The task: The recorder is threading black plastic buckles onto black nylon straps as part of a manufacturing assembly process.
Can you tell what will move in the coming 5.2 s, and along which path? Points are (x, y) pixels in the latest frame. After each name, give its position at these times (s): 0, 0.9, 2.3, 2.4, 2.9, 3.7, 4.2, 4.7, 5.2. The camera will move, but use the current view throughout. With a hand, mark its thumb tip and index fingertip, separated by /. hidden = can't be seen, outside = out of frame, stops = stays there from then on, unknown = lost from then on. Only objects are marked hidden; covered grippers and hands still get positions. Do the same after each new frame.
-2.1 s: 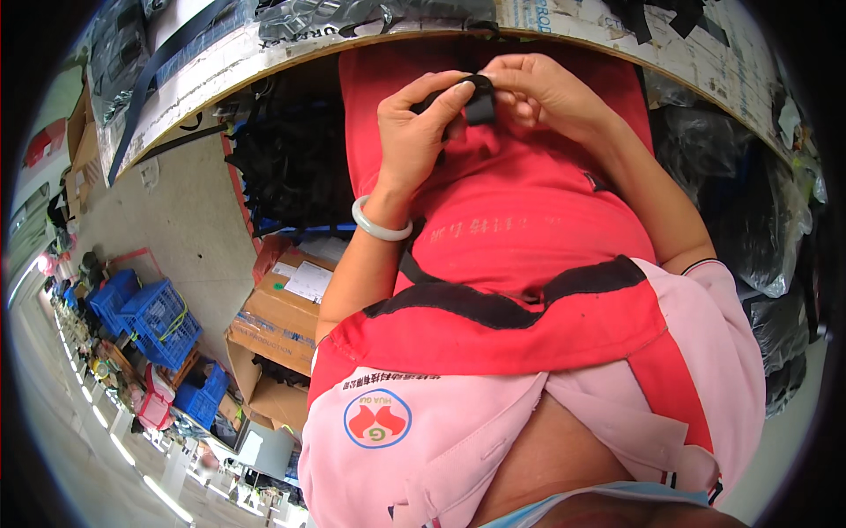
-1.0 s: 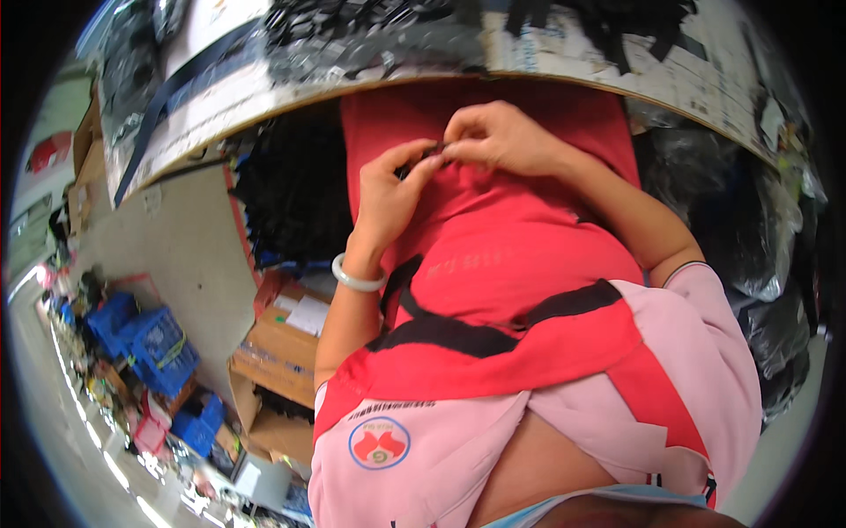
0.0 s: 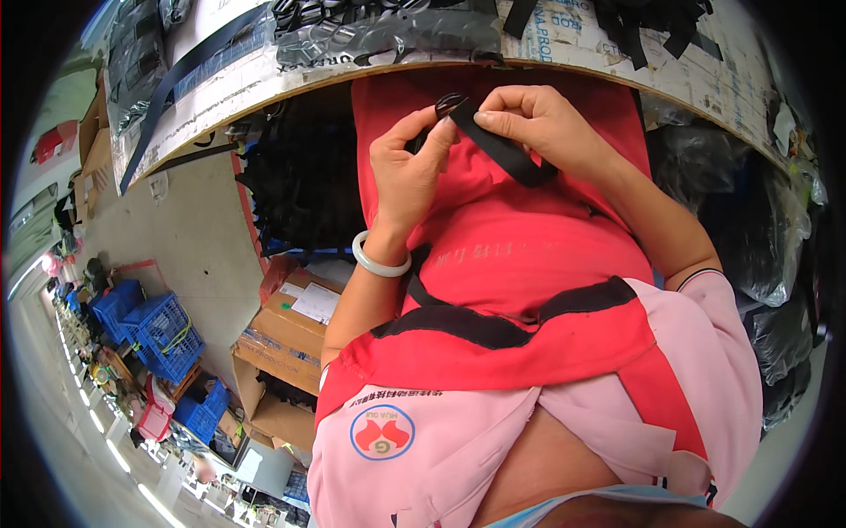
black plastic buckle: (451, 104) (459, 104) (334, 217) hidden hidden hidden hidden hidden hidden
black nylon strap: (509, 156) (514, 141) (400, 173) (342, 188) hidden hidden hidden hidden hidden
black plastic buckle: hidden hidden hidden hidden (428, 167) (448, 120) (448, 108) (455, 113) (460, 114)
black nylon strap: (520, 17) (520, 17) (520, 17) (520, 17) (520, 17) (514, 14) (499, 162) (506, 150) (476, 127)
left hand: (453, 123)/(455, 112) (459, 126)/(456, 114) (319, 210)/(320, 197) (265, 234)/(261, 223) (347, 102)/(361, 89) (441, 120)/(450, 119) (449, 125)/(455, 121) (460, 137)/(455, 121) (447, 119)/(457, 115)
right hand: (483, 121)/(485, 132) (472, 107)/(459, 102) (475, 100)/(476, 105) (465, 121)/(466, 126) (434, 162)/(440, 171) (530, 40)/(529, 17) (481, 132)/(482, 145) (478, 107)/(472, 114) (486, 128)/(486, 113)

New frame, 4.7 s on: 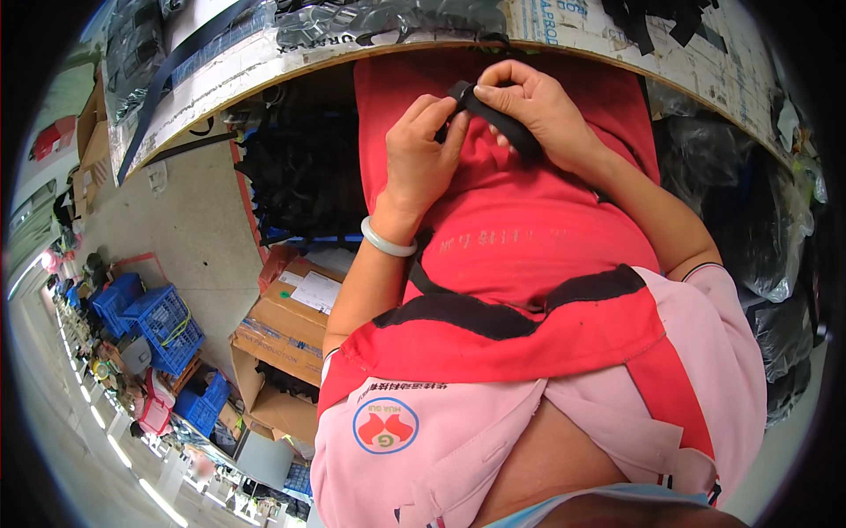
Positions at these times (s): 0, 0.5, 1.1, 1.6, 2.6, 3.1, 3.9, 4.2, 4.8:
black nylon strap: (513, 131) (483, 107) (482, 123) (331, 161) hidden hidden hidden hidden hidden
black plastic buckle: hidden hidden hidden hidden (457, 114) (470, 112) (467, 89) (477, 80) (479, 81)
black nylon strap: hidden hidden hidden hidden hidden outside outside outside (540, 134)
left hand: (466, 117)/(461, 101) (453, 98)/(462, 95) (461, 101)/(465, 94) (220, 226)/(225, 208) (451, 120)/(456, 105) (468, 117)/(473, 112) (461, 94)/(471, 99) (470, 88)/(477, 91) (480, 99)/(479, 94)
right hand: (485, 86)/(478, 94) (494, 106)/(494, 91) (491, 92)/(497, 107) (484, 89)/(486, 97) (465, 104)/(468, 124) outside outside outside (503, 86)/(505, 109)

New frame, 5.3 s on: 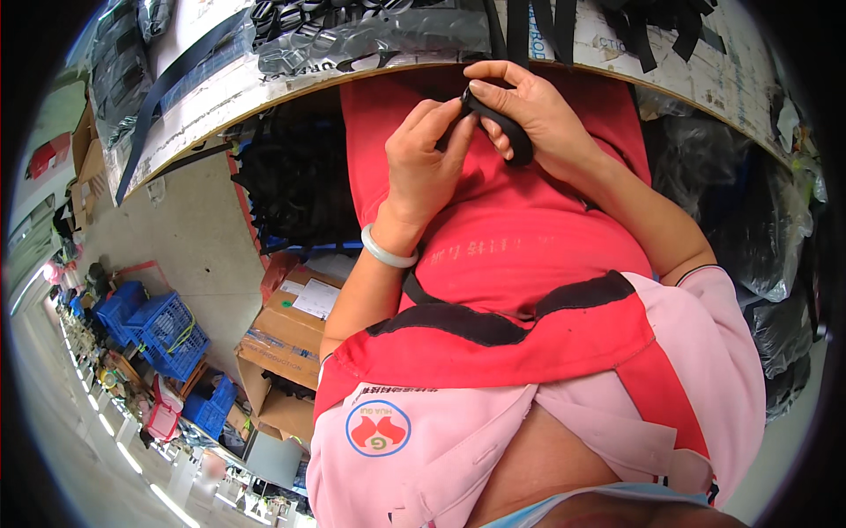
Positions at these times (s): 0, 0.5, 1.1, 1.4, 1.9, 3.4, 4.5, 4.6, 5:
black plastic buckle: (469, 98) (468, 110) (461, 117) (466, 122) (466, 121) (451, 149) hidden hidden hidden
black nylon strap: (516, 136) (507, 143) (492, 151) (504, 165) (509, 153) (455, 176) hidden hidden hidden
black nylon strap: (518, 33) (518, 33) (518, 33) (518, 33) (518, 33) (518, 33) (518, 33) (521, 55) (476, 225)
left hand: (469, 118)/(468, 102) (467, 125)/(466, 108) (456, 134)/(456, 126) (464, 144)/(465, 138) (462, 146)/(462, 134) (446, 152)/(448, 139) (246, 247)/(241, 237) (287, 211)/(281, 197) (430, 153)/(434, 146)
right hand: (478, 85)/(470, 88) (471, 91)/(462, 78) (498, 156)/(488, 144) (484, 133)/(479, 139) (482, 112)/(479, 128) (460, 140)/(465, 154) (533, 111)/(513, 97) (552, 83)/(527, 71) (481, 186)/(461, 172)

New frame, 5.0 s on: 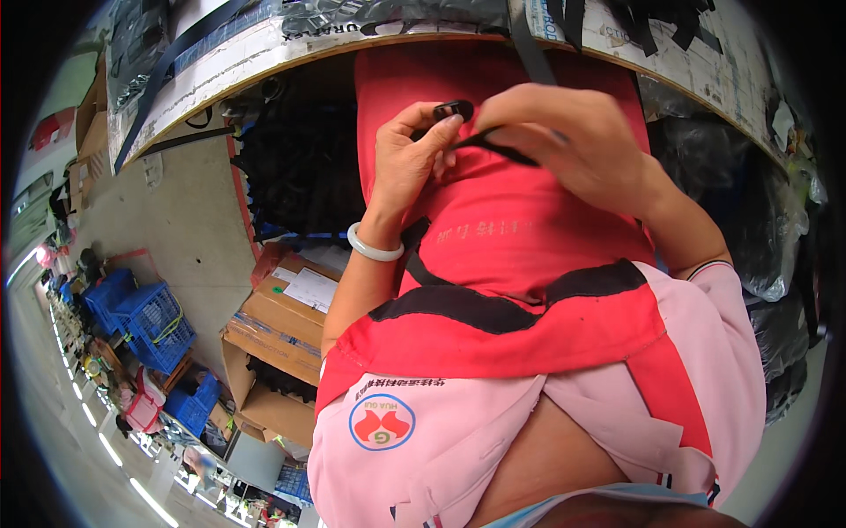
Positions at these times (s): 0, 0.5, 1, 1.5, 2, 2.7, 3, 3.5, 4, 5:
black plastic buckle: (455, 111) (444, 106) (449, 91) (459, 94) (457, 87) (475, 99) (461, 116) (453, 107) (462, 108) hidden
black nylon strap: (509, 149) (503, 144) (511, 129) (513, 129) (507, 134) (481, 120) (461, 139) (457, 132) (467, 133) hidden
black nylon strap: hidden hidden hidden hidden hidden (562, 18) (562, 18) (562, 18) (562, 18) (491, 72)
left hand: (446, 119)/(451, 113) (456, 121)/(457, 114) (454, 108)/(449, 93) (458, 116)/(461, 102) (441, 87)/(460, 92) (462, 107)/(463, 92) (448, 120)/(449, 106) (443, 114)/(441, 100) (449, 115)/(453, 105) (422, 120)/(423, 104)
right hand: (507, 129)/(490, 110) (470, 115)/(472, 125) (476, 84)/(467, 90) (473, 87)/(460, 94) (477, 91)/(472, 83) (487, 87)/(481, 97) (474, 98)/(479, 114) (475, 103)/(486, 121) (475, 96)/(476, 113) (459, 149)/(447, 144)

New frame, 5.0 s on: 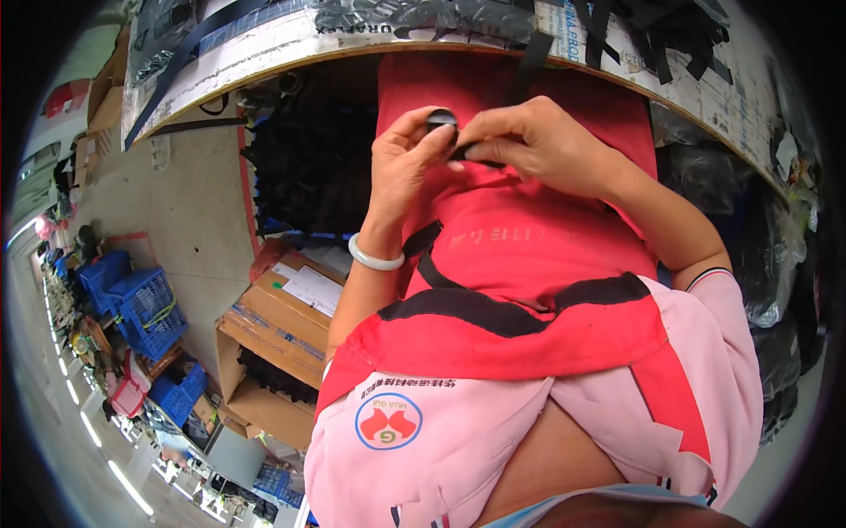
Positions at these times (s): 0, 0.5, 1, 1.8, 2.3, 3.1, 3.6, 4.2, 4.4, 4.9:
black plastic buckle: (442, 121) (452, 108) (461, 102) (464, 101) (469, 104) (472, 104) (449, 145) hidden hidden hidden
black nylon strap: (518, 86) (490, 143) (494, 161) (495, 162) (497, 167) (479, 127) (484, 142) hidden hidden hidden
left hand: (442, 126)/(444, 111) (453, 122)/(458, 113) (463, 119)/(463, 107) (460, 119)/(459, 106) (457, 122)/(462, 106) (465, 109)/(468, 99) (431, 151)/(439, 143) (354, 140)/(316, 134) (377, 149)/(361, 132) (388, 184)/(380, 173)
right hand: (480, 157)/(468, 151) (478, 124)/(478, 136) (488, 90)/(480, 111) (486, 91)/(482, 107) (482, 97)/(474, 106) (483, 105)/(484, 105) (478, 87)/(481, 99) (445, 112)/(452, 114) (428, 108)/(438, 105) (436, 114)/(437, 107)

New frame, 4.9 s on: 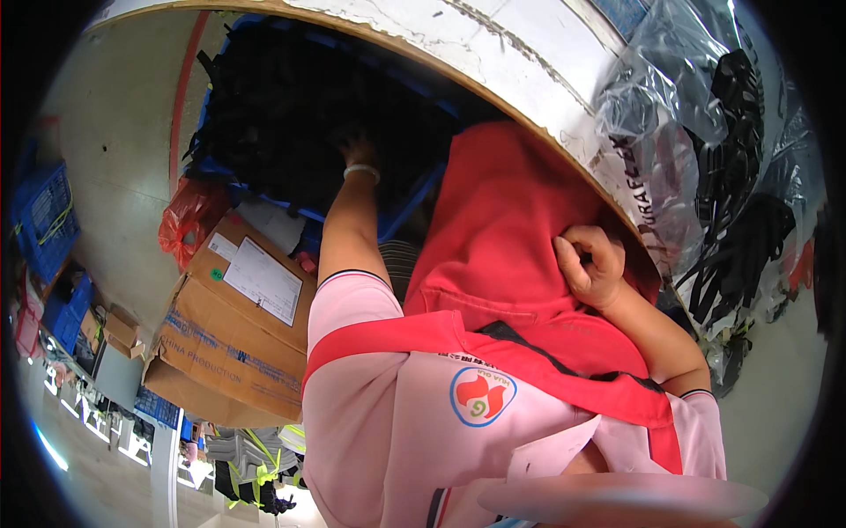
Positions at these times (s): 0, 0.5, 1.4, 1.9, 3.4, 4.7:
heap of black buckled straps: (297, 112) (287, 119) (256, 107) (305, 146) stops
handful of black plastic buckles: hidden hidden hidden hidden (687, 66) (604, 296)
left hand: (372, 154)/(366, 134) (371, 164)/(376, 141) (299, 129)/(297, 109) (326, 149)/(323, 125) (716, 38)/(712, 56) (621, 264)/(618, 275)
right hand: (555, 240)/(564, 240) (559, 244)/(564, 244) (563, 243)/(571, 244) (554, 220)/(561, 221) (572, 277)/(572, 260) (624, 299)/(635, 286)

